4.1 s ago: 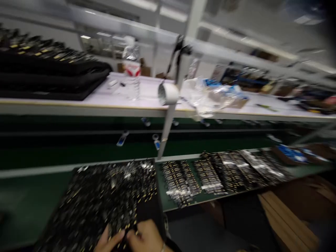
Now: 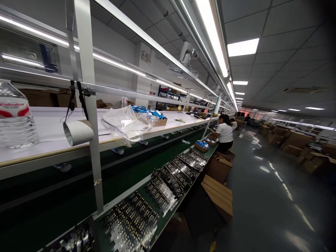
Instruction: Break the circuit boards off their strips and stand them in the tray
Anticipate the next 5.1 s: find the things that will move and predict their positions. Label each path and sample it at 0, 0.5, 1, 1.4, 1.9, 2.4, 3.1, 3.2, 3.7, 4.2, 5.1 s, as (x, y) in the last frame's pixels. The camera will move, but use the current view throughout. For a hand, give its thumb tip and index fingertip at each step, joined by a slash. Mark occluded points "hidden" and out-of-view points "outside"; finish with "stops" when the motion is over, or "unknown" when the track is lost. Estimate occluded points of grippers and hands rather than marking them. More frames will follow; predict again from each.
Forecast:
circuit board strip: (125, 228) (125, 228) (125, 228) (125, 228) (125, 228) (125, 228) (125, 235) (124, 234) outside outside outside
right hand: (167, 230)/(160, 234) outside outside outside outside outside (136, 236)/(144, 214) (136, 234)/(143, 211) outside outside outside

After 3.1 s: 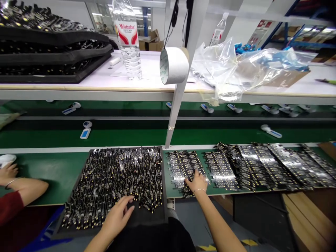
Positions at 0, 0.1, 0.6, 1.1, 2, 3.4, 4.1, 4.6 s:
circuit board strip: (182, 172) (182, 172) (135, 216) (128, 212) (122, 209) (103, 218) (114, 210) (125, 196)
left hand: (133, 206)/(135, 198) (129, 209)/(129, 198) (126, 219)/(128, 202) (124, 216)/(121, 200) (117, 211)/(109, 196) (108, 232)/(102, 204) (114, 224)/(111, 206) (128, 202)/(125, 192)
right hand: (189, 178)/(198, 170) (189, 178)/(199, 168) (154, 238)/(145, 203) (148, 230)/(141, 197) (127, 214)/(127, 225) (116, 225)/(119, 226) (122, 216)/(126, 235) (132, 202)/(136, 219)

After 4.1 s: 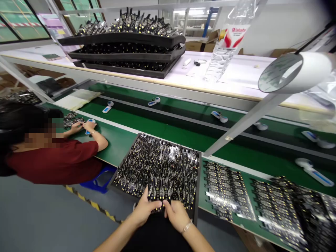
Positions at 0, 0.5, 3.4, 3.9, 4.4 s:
circuit board strip: (164, 190) (166, 183) hidden hidden hidden
circuit board strip: (218, 190) (218, 190) hidden hidden (167, 198)
left hand: (162, 203)/(157, 185) (167, 190)/(164, 179) unknown
right hand: (165, 199)/(165, 217) (169, 191)/(169, 207) unknown

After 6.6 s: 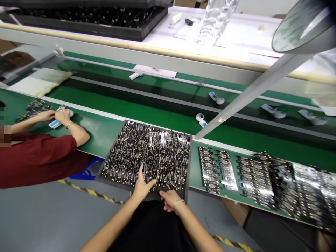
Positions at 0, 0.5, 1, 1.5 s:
left hand: (154, 179)/(143, 165) (142, 176)/(141, 178) (144, 178)/(139, 171) (144, 183)/(143, 175)
right hand: (161, 190)/(161, 199) (156, 192)/(154, 189) (193, 174)/(196, 170) (216, 178)/(214, 169)

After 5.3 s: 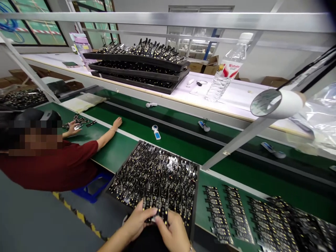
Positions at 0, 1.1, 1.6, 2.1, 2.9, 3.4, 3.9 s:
circuit board strip: (217, 214) (217, 214) (218, 203) (183, 194) (154, 205) (162, 206) (160, 209)
left hand: (155, 211)/(155, 201) (176, 206)/(174, 209) (164, 214)/(164, 204) (170, 210)/(177, 196) (155, 217)/(151, 208) (155, 219)/(153, 205) (151, 215)/(152, 204)
right hand: (157, 217)/(158, 222) (192, 229)/(196, 237) (217, 220)/(223, 210) (191, 204)/(182, 197) unknown

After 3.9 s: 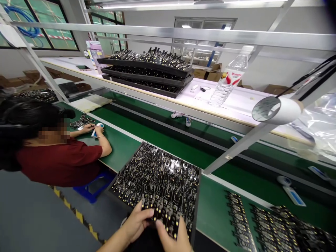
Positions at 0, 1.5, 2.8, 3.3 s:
circuit board strip: (163, 208) (168, 209) (170, 214) hidden
circuit board strip: (240, 221) (240, 221) (240, 221) (238, 212)
left hand: (154, 213)/(154, 202) (169, 214)/(165, 209) (161, 211)/(158, 212) (159, 216)/(160, 206)
right hand: (160, 223)/(164, 216) (180, 214)/(179, 225) (182, 221)/(187, 234) (235, 220)/(249, 220)

